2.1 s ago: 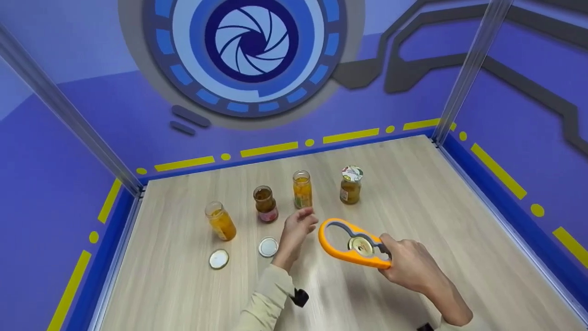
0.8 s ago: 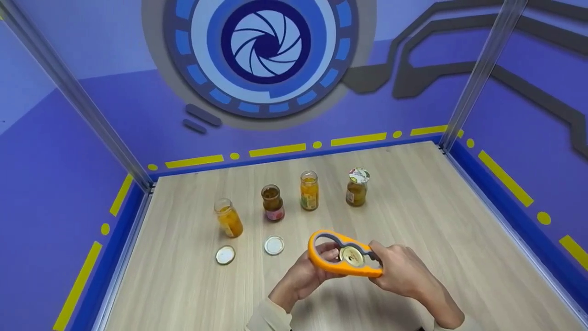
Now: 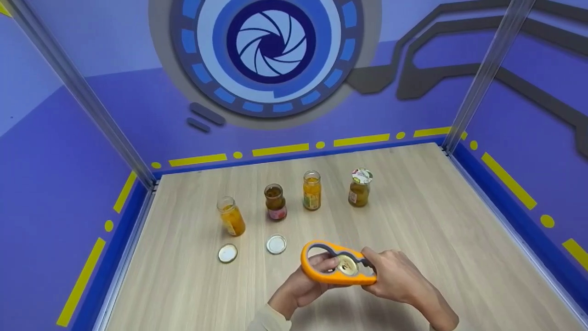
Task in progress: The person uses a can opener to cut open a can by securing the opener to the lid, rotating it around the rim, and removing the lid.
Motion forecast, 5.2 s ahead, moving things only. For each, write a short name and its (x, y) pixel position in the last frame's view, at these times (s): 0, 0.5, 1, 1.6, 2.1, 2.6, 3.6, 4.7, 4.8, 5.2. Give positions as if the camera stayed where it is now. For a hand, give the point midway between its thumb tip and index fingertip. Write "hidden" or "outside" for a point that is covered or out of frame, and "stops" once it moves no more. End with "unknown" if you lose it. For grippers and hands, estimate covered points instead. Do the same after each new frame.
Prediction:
orange jar opener: (339, 264) (337, 267) (336, 270) (344, 262) (359, 253) (369, 246) (380, 243) (390, 243) (391, 243) (395, 245)
gold lid with white underside: (345, 265) (345, 268) (343, 270) (332, 278) (314, 260) (310, 237) (318, 225) (319, 231) stops
left hand: (347, 259) (348, 262) (349, 267) (338, 266) (316, 249) (312, 229) (327, 226) (327, 231) (328, 231) (329, 219)
right hand: (366, 277) (364, 279) (362, 279) (370, 274) (381, 267) (390, 262) (399, 262) (408, 262) stops

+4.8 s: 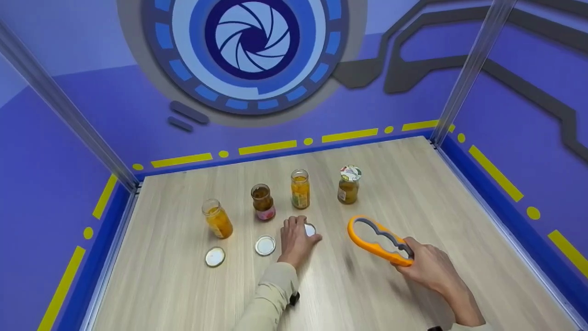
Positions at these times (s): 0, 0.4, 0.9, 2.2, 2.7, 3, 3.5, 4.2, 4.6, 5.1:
orange jar opener: (380, 241) (385, 242) (389, 243) (404, 243) (399, 234) (392, 230) (371, 225) (349, 236) (342, 241) (340, 245)
glass jar of olive-yellow preserve: (348, 189) (348, 189) (348, 189) (349, 189) (349, 201) (349, 217) (346, 241) (341, 259) (340, 264) (341, 266)
white patterned lid: (350, 173) (350, 173) (350, 173) (351, 174) (351, 187) (351, 202) (348, 226) (343, 241) (343, 244) (343, 246)
left hand: (317, 230) (318, 217) (332, 198) (351, 182) (352, 196) (354, 211) (354, 236) (347, 254) stops
right hand: (398, 260) (400, 258) (404, 259) (414, 259) (408, 251) (401, 245) (384, 239) (364, 248) (358, 253) (356, 248)

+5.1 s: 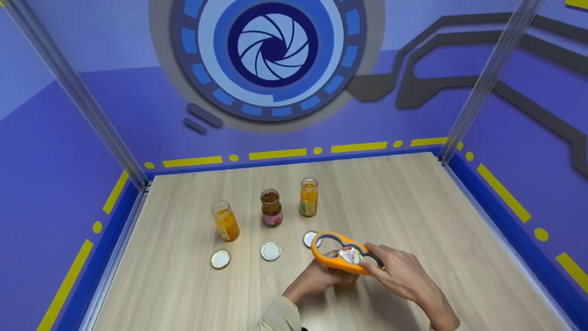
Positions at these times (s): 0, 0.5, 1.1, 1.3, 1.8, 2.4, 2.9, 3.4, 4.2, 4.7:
orange jar opener: (347, 254) (347, 256) (342, 258) (341, 259) (340, 259) (340, 259) (340, 260) (339, 264) (334, 263) (332, 263)
glass jar of olive-yellow preserve: (346, 276) (346, 276) hidden hidden hidden hidden hidden (341, 285) (335, 284) (331, 285)
white patterned lid: (350, 256) (350, 258) (347, 258) (345, 259) (345, 261) (344, 261) (345, 262) (344, 265) (339, 265) (337, 265)
left hand: (354, 267) (353, 267) (352, 267) (348, 272) (349, 269) (351, 270) (354, 276) (353, 277) (334, 274) (333, 277)
right hand: (364, 258) (361, 257) (359, 269) (362, 277) (365, 281) (371, 276) (372, 271) (371, 268) (364, 280) (359, 287)

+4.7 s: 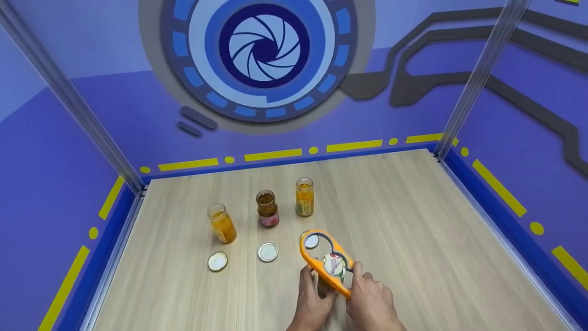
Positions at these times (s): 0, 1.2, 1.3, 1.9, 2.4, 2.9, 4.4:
orange jar opener: (329, 263) (328, 269) (328, 270) (328, 274) (326, 278) (326, 277) (324, 271)
glass jar of olive-yellow preserve: (328, 284) hidden hidden hidden (329, 297) (329, 297) (323, 293)
white patterned lid: (334, 265) (333, 271) (334, 271) (334, 275) (331, 277) (331, 275) (330, 272)
left hand: (330, 277) (341, 281) (342, 282) (345, 286) (342, 287) (343, 284) (331, 281)
right hand: (356, 286) (359, 287) (360, 286) (361, 279) (357, 274) (356, 274) (351, 293)

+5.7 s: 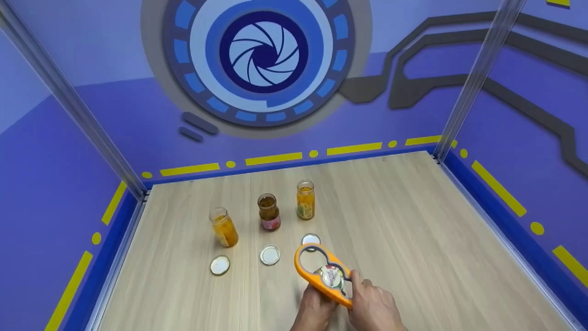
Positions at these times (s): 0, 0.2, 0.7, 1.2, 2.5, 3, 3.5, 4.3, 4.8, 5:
orange jar opener: (325, 274) (326, 274) (327, 274) (329, 276) (331, 277) (331, 278) (333, 278) (333, 269) (337, 266) (342, 256)
glass jar of olive-yellow preserve: hidden hidden hidden hidden hidden hidden (337, 298) (336, 288) (339, 284) (339, 278)
white patterned lid: (331, 276) (330, 276) (332, 275) (334, 276) (336, 275) (337, 276) (339, 276) (337, 269) (341, 266) (346, 255)
right hand: (356, 294) (356, 290) (358, 286) (361, 279) (358, 275) (358, 275) (357, 276) (360, 275) (366, 271) (369, 261)

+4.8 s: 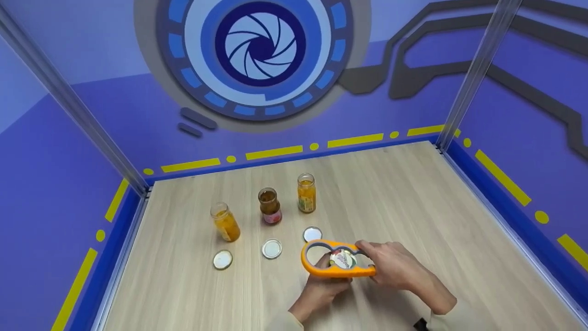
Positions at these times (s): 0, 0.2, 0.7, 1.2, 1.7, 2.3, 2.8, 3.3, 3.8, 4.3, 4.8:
orange jar opener: (338, 259) (343, 249) (359, 232) (373, 228) (387, 226) (396, 224) (398, 224) (398, 226) (391, 226) (379, 229) (364, 245)
glass jar of olive-yellow preserve: (341, 277) (340, 270) (341, 264) (348, 250) (353, 235) (356, 216) (355, 203) (354, 193) stops
white patterned lid: (343, 259) (348, 248) (364, 233) (377, 229) (391, 226) (400, 225) (402, 226) (402, 228) (393, 227) (383, 231) (368, 247)
left hand: (350, 269) (350, 270) (352, 265) (358, 253) (361, 237) (366, 218) (360, 207) (352, 202) (356, 207) (365, 222) (365, 239)
right hand: (367, 263) (370, 254) (383, 241) (396, 238) (410, 237) (417, 236) (418, 238) (418, 239) (411, 239) (399, 241) (384, 253)

